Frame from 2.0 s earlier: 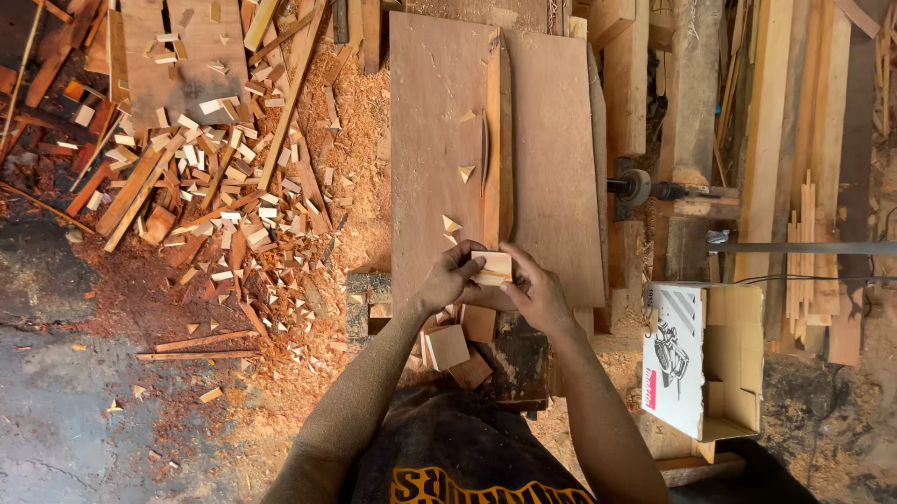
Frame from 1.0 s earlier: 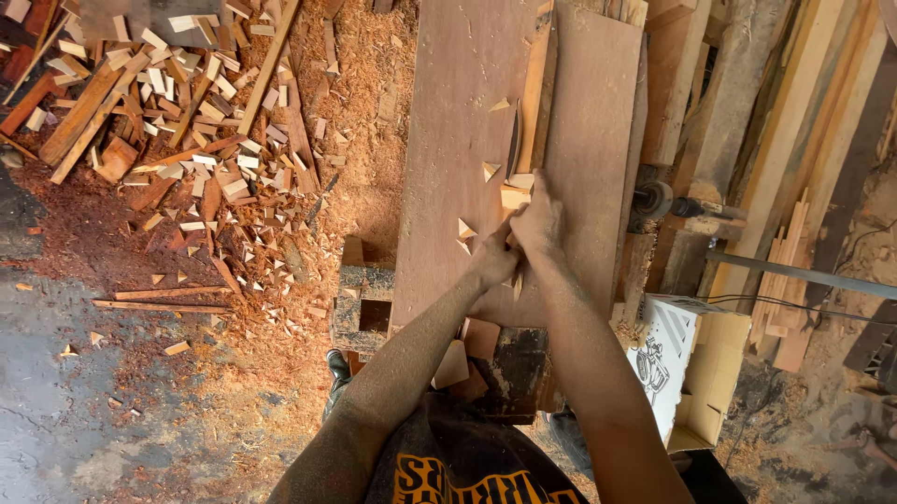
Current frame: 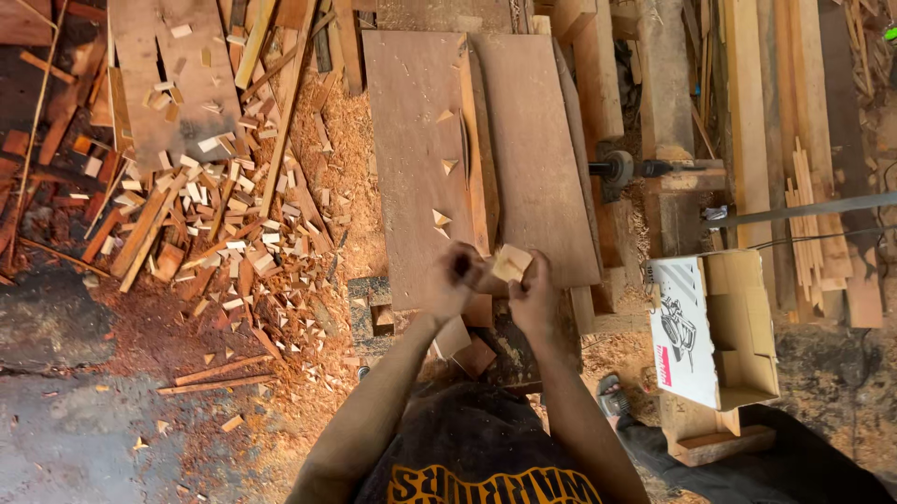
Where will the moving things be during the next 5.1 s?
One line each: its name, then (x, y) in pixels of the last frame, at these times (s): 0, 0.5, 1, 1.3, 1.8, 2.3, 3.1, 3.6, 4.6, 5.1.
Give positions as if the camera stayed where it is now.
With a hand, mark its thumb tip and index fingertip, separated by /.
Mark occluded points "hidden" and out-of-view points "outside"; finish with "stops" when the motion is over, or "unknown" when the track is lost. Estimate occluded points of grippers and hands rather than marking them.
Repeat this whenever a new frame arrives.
pale wooden block: (512, 263) (484, 282) (476, 239) (472, 204) (477, 158) (489, 226) (745, 323) hidden hidden hidden
light tan wooden block: (451, 337) (451, 337) (451, 337) (451, 337) (451, 337) (451, 337) (440, 327) (453, 308) (484, 230) (482, 185)
left hand: (471, 257)/(470, 257) (470, 271)/(479, 272) (461, 258)/(460, 244) (476, 249)/(471, 215) (477, 226)/(473, 198) (440, 263)/(441, 256) (451, 354)/(450, 301) (461, 335)/(466, 289) (477, 269)/(465, 236) (486, 232)/(461, 207)
right hand: (512, 285)/(534, 250) (500, 299)/(514, 261) (487, 251)/(489, 209) (474, 218)/(487, 184) (485, 168)/(493, 133) (485, 239)/(500, 199) (683, 338)/(669, 332) (481, 326)/(485, 276) (482, 239)/(492, 199) (479, 191)/(489, 151)

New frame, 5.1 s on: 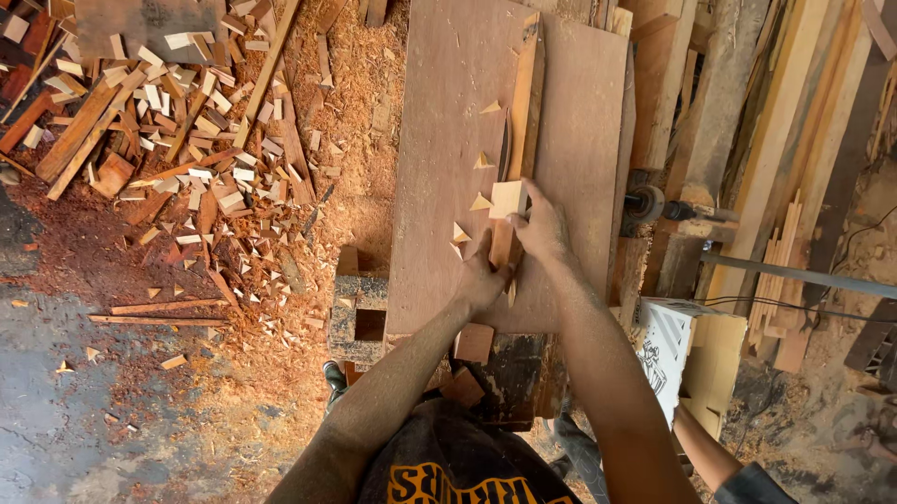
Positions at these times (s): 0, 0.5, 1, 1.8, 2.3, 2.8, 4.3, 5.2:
light tan wooden block: (507, 200) (513, 173) (504, 306) (505, 305) (500, 279) (501, 251) (503, 283) (533, 318)
left hand: (510, 263)/(484, 226) (473, 311)/(463, 289) (507, 333)/(491, 316) (491, 310)/(506, 303) (482, 284)/(473, 269) (502, 300)/(480, 259) (486, 311)/(468, 289) (478, 316)/(475, 305)
right hand: (509, 218)/(528, 174) (517, 193)/(533, 154) (514, 351)/(536, 310) (508, 352)/(526, 343) (512, 315)/(519, 269) (512, 274)/(521, 228) (511, 320)/(527, 276) (553, 356)/(560, 347)

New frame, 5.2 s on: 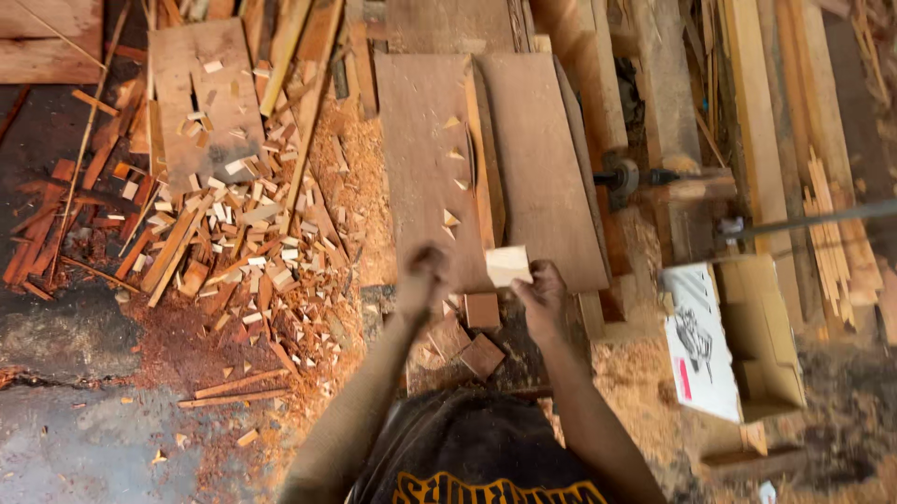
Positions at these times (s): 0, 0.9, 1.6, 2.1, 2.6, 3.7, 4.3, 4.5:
light tan wooden block: (507, 266) (469, 220) (467, 173) (477, 262) (498, 270) (474, 283) (473, 205) (473, 187)
left hand: (439, 251)/(439, 248) (483, 262)/(466, 234) (468, 277)/(461, 251) (463, 265)/(469, 263) (482, 287)/(486, 282) (461, 271)/(469, 262) (486, 250)/(468, 209) (480, 236)/(467, 207)
right hand: (516, 276)/(521, 267) (476, 233)/(484, 198) (473, 181)/(479, 146) (487, 279)/(494, 242) (505, 290)/(522, 257) (487, 293)/(480, 253) (480, 217)/(488, 185) (480, 195)/(488, 162)

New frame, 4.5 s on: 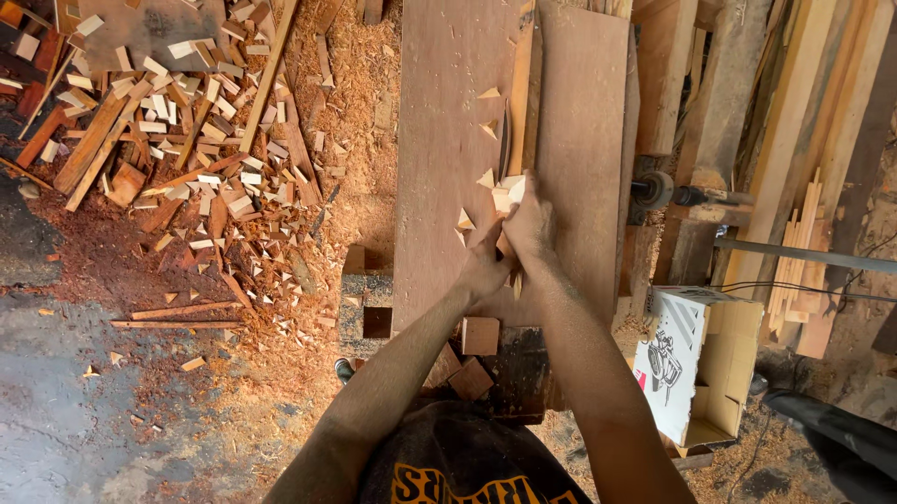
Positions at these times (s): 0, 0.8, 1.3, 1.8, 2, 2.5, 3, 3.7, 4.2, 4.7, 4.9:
light tan wooden block: (509, 193) (518, 281) (552, 344) (745, 401) hidden hidden hidden hidden hidden hidden hidden
reddish-brown wooden block: (479, 336) (479, 336) (479, 336) (479, 336) (479, 336) (492, 331) (510, 319) (503, 263) (506, 218) (514, 186) (514, 181)
left hand: (508, 258)/(498, 216) (487, 294)/(477, 276) (532, 357)/(529, 351) (456, 326)/(444, 295) (471, 340)/(474, 300) (473, 328)/(472, 311) (492, 323)/(494, 320) (502, 309)/(490, 266) (509, 273)/(490, 228) (462, 309)/(452, 280) (455, 324)/(448, 301)
right hand: (515, 205)/(533, 167) (524, 297)/(543, 260) (553, 360)/(585, 330) (704, 382)/(709, 382) (584, 348)/(596, 338) (498, 345)/(501, 304) (517, 350)/(529, 297) (510, 288)/(521, 241) (513, 239)/(527, 195) (523, 204)/(535, 162) (525, 191)/(535, 150)

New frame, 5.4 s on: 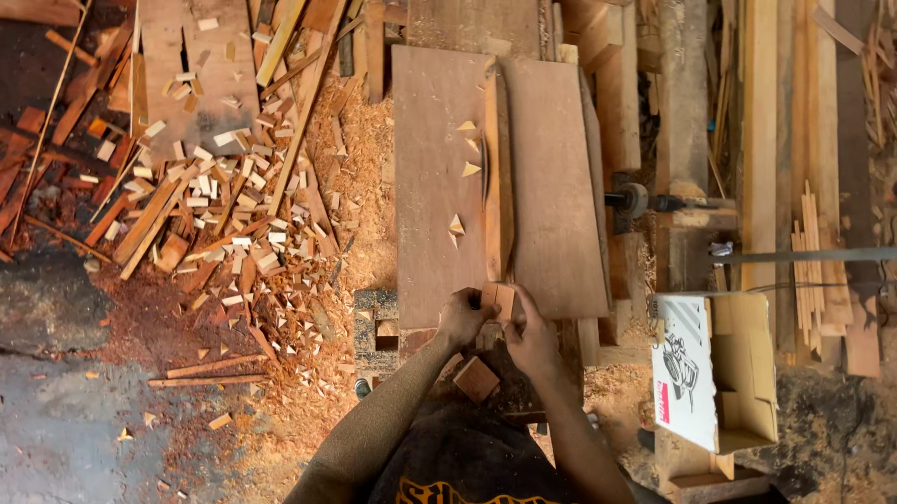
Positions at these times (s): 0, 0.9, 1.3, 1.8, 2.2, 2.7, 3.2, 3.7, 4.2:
reddish-brown wooden block: (498, 301) (469, 279) (429, 160) (417, 78) (449, 157) (407, 105) (480, 265) (486, 277) (496, 249)
left hand: (496, 305)/(485, 299) (457, 273)/(454, 273) (411, 162)/(412, 165) (411, 94)/(412, 98) (434, 142)/(437, 147) (390, 119)/(392, 123) (463, 260)/(470, 256) (470, 280)/(478, 269) (478, 272)/(479, 253)
right hand: (506, 325)/(518, 282) (506, 325)/(522, 286) (534, 341)/(543, 320) (547, 361)/(557, 349) (554, 371)/(562, 358) (549, 365)/(556, 353) (499, 283)/(497, 229) (491, 299)/(503, 258) (500, 267)/(508, 229)

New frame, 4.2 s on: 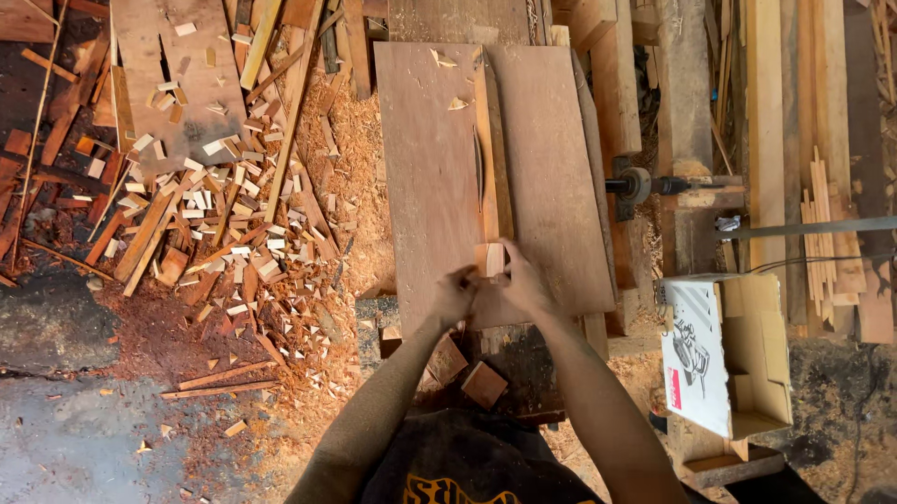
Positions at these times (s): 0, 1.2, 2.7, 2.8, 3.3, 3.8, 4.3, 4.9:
reddish-brown wooden block: (491, 260) (481, 174) (486, 318) (486, 311) (483, 231) (482, 183) (499, 282) (512, 305)
left hand: (475, 282)/(474, 262) (426, 299)/(419, 283) (468, 315)/(469, 300) (469, 306)/(471, 292) (495, 277)/(479, 241) (476, 275)/(471, 254) (472, 295)/(466, 285) (465, 300)/(467, 297)
right hand: (497, 277)/(502, 237) (494, 185)/(496, 151) (497, 335)/(509, 291) (497, 330)/(502, 287) (489, 245)/(500, 209) (490, 192)/(497, 159) (507, 291)/(513, 254) (513, 327)/(538, 299)

